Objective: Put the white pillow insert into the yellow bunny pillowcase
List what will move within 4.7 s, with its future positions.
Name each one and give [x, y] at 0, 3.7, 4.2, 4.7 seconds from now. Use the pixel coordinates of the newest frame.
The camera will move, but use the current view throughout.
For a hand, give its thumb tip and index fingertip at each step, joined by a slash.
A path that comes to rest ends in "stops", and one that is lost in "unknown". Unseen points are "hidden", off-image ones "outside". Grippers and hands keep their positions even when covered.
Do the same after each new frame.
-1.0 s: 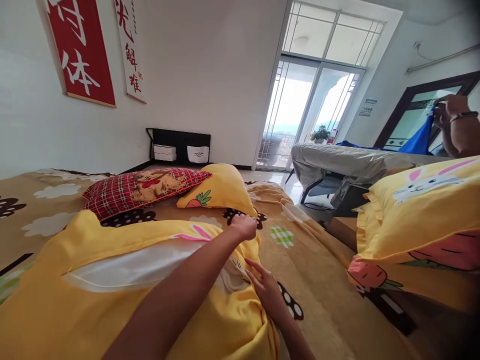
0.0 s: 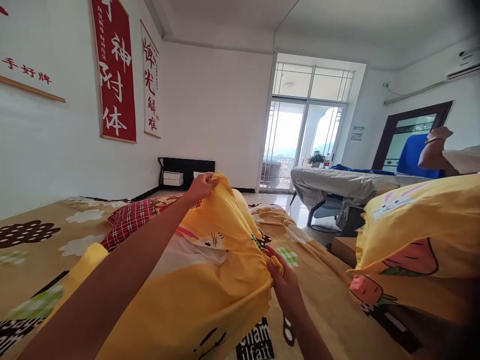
yellow bunny pillowcase: [191, 285] [234, 259] [221, 171] [220, 205]
white pillow insert: [184, 258] [232, 264] [237, 173] [210, 226]
left hand: [220, 181]/[216, 185] [169, 141]/[177, 148] [190, 67]/[186, 59] [164, 117]/[153, 112]
right hand: [267, 259]/[266, 247] [281, 156]/[277, 159] [284, 92]/[281, 89] [286, 122]/[292, 126]

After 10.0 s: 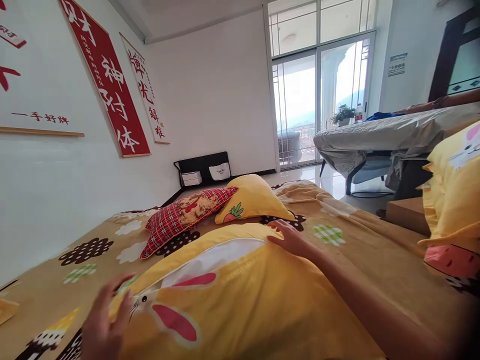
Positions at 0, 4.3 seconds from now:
yellow bunny pillowcase: [240, 295] [226, 296]
white pillow insert: [221, 260] [207, 276]
left hand: [149, 290]/[156, 273] [263, 231]/[276, 227]
right hand: [269, 238]/[267, 228] [265, 233]/[252, 232]

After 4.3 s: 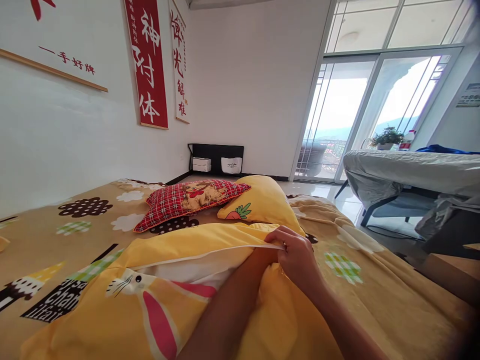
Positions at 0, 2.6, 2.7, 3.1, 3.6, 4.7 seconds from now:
yellow bunny pillowcase: [217, 305] [212, 290] [212, 290] [235, 285] [244, 277] [243, 289]
white pillow insert: [199, 272] [189, 286] [187, 289] [222, 306] [222, 313] [218, 332]
left hand: [275, 243]/[291, 243] [272, 352]/[295, 326] [278, 354]/[299, 329] [243, 240]/[249, 236] unknown

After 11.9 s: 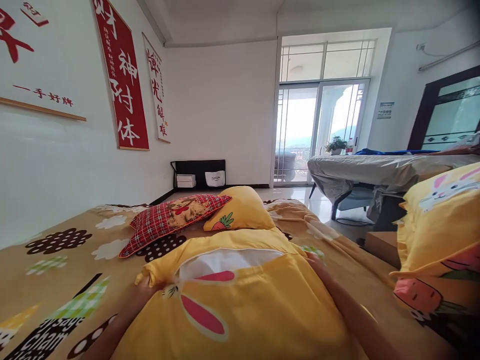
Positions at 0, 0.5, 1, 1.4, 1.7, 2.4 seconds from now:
yellow bunny pillowcase: [236, 295] [236, 300] [232, 312] [235, 323] [235, 321] [237, 319]
white pillow insert: [229, 263] [231, 268] [233, 274] [234, 283] [235, 283] [240, 280]
left hand: [162, 279]/[162, 277] [147, 282]/[153, 273] [227, 241]/[226, 236] [225, 250]/[223, 246] stops

